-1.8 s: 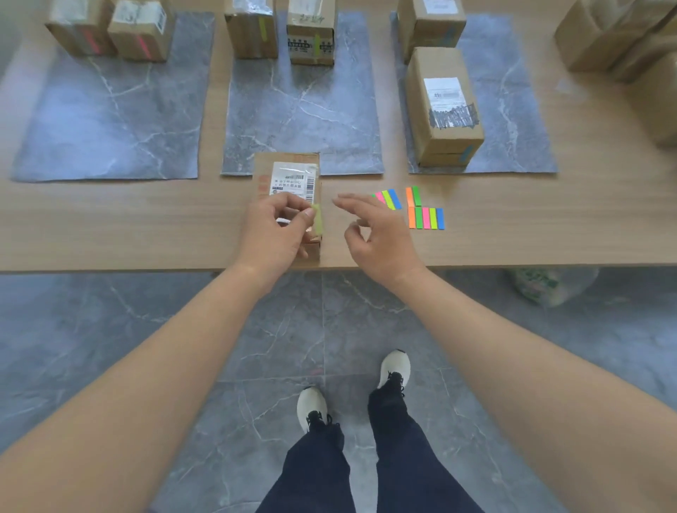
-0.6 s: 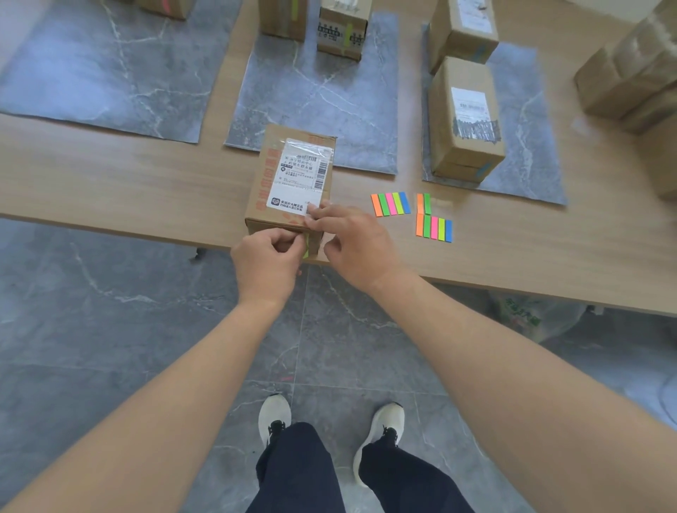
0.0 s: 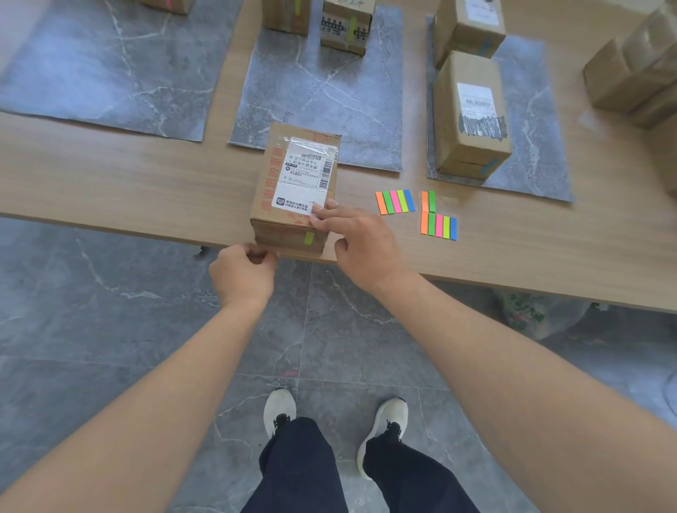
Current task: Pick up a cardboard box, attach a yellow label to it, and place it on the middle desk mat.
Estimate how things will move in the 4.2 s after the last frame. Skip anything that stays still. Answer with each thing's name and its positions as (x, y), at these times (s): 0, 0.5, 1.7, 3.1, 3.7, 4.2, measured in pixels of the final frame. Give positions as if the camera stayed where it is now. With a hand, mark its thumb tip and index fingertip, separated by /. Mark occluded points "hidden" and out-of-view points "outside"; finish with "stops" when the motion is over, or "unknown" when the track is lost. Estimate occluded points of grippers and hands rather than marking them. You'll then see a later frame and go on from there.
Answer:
cardboard box with orange print and white shipping label: (297, 187) (297, 187) (344, 36) (265, 40) (267, 28) (267, 28)
yellow sticky label: (309, 238) (309, 238) (372, 106) (276, 90) stops
left hand: (275, 248)/(274, 256) (237, 182)/(253, 189) outside/(322, 13) (230, 20)/(245, 43) outside outside
right hand: (346, 238)/(315, 218) (332, 201)/(336, 182) (409, 39)/(382, 56) (294, 42)/(289, 61) outside outside

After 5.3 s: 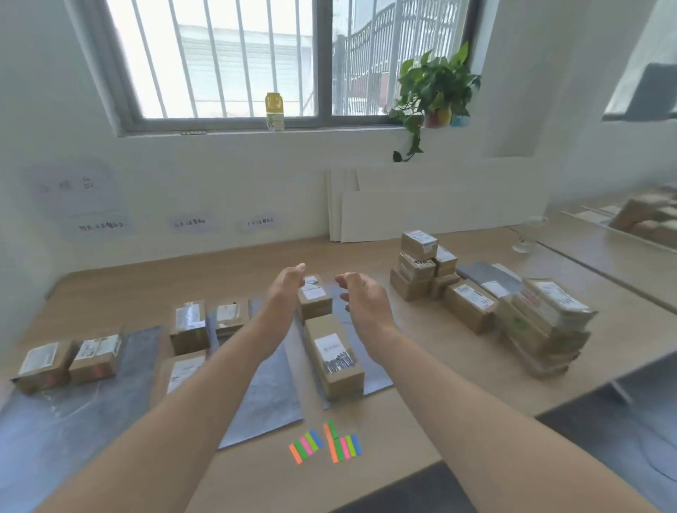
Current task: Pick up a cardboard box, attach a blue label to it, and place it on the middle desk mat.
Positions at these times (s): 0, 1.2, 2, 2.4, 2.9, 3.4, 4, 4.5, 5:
small cardboard box with black handwriting on its label: (555, 304) (555, 304) (554, 301) (547, 298) (541, 260) (515, 251) (445, 265) (372, 303) (297, 331)
left hand: (305, 265)/(312, 271) (531, 263)/(537, 269) (551, 275)/(560, 284) (541, 277)/(555, 284) (533, 242)/(545, 247) (508, 236)/(524, 241) (436, 250)/(444, 255) (352, 298)/(361, 296) (270, 330)/(286, 325)
right hand: (348, 278)/(335, 283) (563, 275)/(551, 278) (596, 283)/(602, 293) (588, 283)/(581, 296) (586, 249)/(586, 261) (558, 239)/(559, 251) (484, 246)/(472, 262) (408, 281)/(410, 296) (326, 305)/(327, 318)

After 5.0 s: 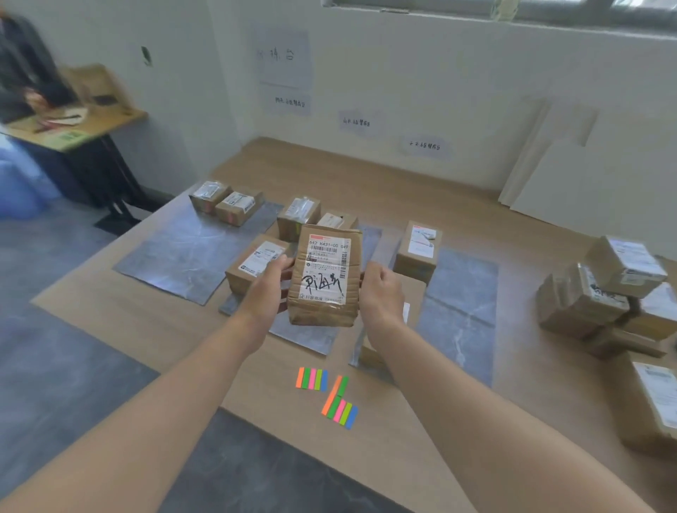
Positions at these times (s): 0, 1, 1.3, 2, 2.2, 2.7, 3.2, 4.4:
small cardboard box with black handwriting on its label: (326, 275) (217, 259) (214, 282) (234, 345) stops
left hand: (284, 257)/(307, 262) (172, 234)/(190, 243) (170, 255)/(187, 267) (204, 324)/(217, 332) (208, 332)/(219, 340) (210, 305)/(225, 305) (266, 309)/(280, 309) (296, 395)/(317, 383)
right hand: (371, 267)/(362, 283) (242, 259)/(243, 276) (237, 286)/(237, 301) (248, 353)/(238, 371) (251, 359)/(233, 376) (267, 355)/(268, 356) (317, 384)/(316, 363) (328, 381)/(320, 380)

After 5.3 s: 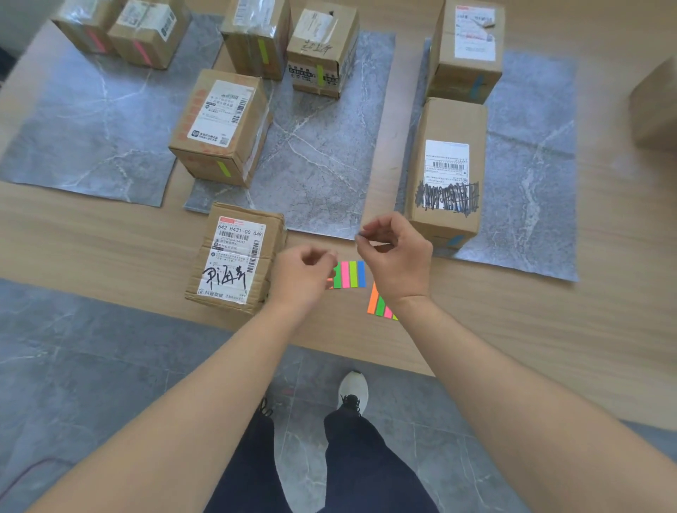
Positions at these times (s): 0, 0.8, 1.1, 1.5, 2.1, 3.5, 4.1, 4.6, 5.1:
small cardboard box with black handwriting on its label: (236, 260) (236, 260) (236, 260) (236, 260) (236, 260) (219, 210) (589, 60) (605, 39) (613, 35)
blue sticky label: (361, 243) (237, 294) (222, 323) (239, 330) hidden (227, 306) outside hidden hidden
left hand: (333, 255)/(336, 256) (232, 290)/(231, 294) (220, 318)/(220, 324) (235, 324)/(238, 326) (242, 319)/(236, 326) (70, 223)/(140, 218) outside/(587, 53) (570, 5)/(602, 30) (596, 5)/(621, 24)
right hand: (363, 240)/(367, 232) (297, 311)/(277, 288) (276, 332)/(257, 289) (284, 328)/(244, 294) (283, 335)/(239, 299) (257, 253)/(232, 277) outside/(676, 137) outside/(648, 54) outside/(647, 44)

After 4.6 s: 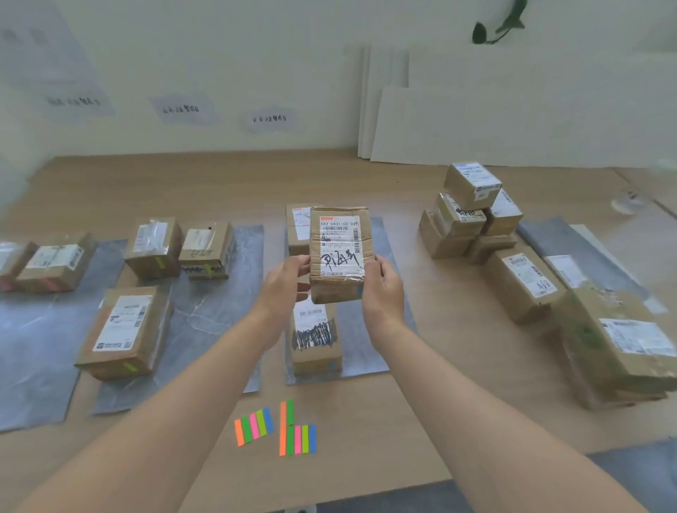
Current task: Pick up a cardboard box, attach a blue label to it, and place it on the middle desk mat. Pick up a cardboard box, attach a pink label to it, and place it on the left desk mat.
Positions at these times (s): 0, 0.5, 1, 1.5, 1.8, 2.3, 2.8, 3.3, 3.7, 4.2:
small cardboard box with black handwriting on its label: (341, 252) (365, 230) (364, 226) (359, 229) stops
left hand: (302, 258)/(324, 261) (341, 226)/(358, 231) (354, 224)/(365, 226) (351, 224)/(355, 224) (342, 210)/(342, 213) (280, 190)/(285, 188) (149, 236)/(181, 220) (128, 246)/(181, 226) (364, 235)/(368, 228) (554, 224)/(541, 224)
right hand: (369, 264)/(354, 262) (391, 229)/(382, 230) (382, 226)/(372, 227) (381, 231)/(389, 230) (378, 213)/(384, 212) (330, 197)/(326, 188) (234, 239)/(232, 221) (258, 254)/(255, 227) (458, 257)/(415, 231) (623, 245)/(588, 236)

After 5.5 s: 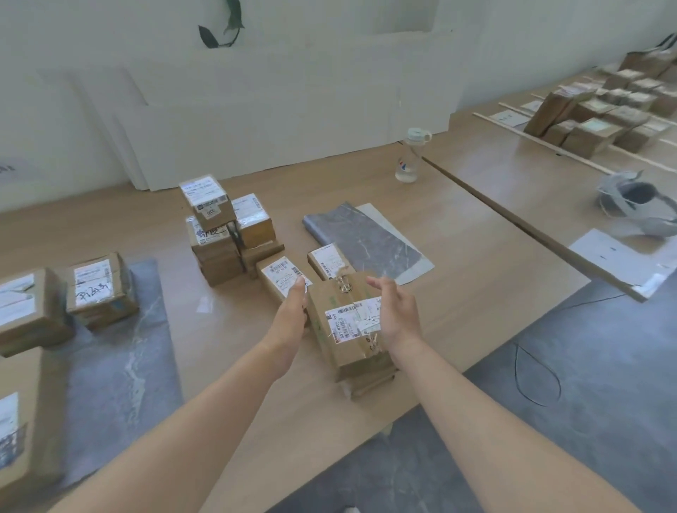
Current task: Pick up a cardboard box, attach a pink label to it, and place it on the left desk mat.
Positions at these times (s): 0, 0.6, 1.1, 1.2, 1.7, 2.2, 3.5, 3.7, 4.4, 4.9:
wide taped cardboard box with green print: (352, 323) (353, 323) (320, 285) (305, 277) (156, 308) outside outside outside outside outside
left hand: (304, 282)/(321, 287) (316, 288)/(338, 307) (259, 260)/(291, 272) (234, 255)/(270, 267) outside/(8, 330) outside unknown
right hand: (381, 280)/(362, 280) (397, 290)/(396, 315) (365, 252)/(366, 279) (351, 242)/(353, 270) (161, 276)/(170, 306) outside outside outside outside outside

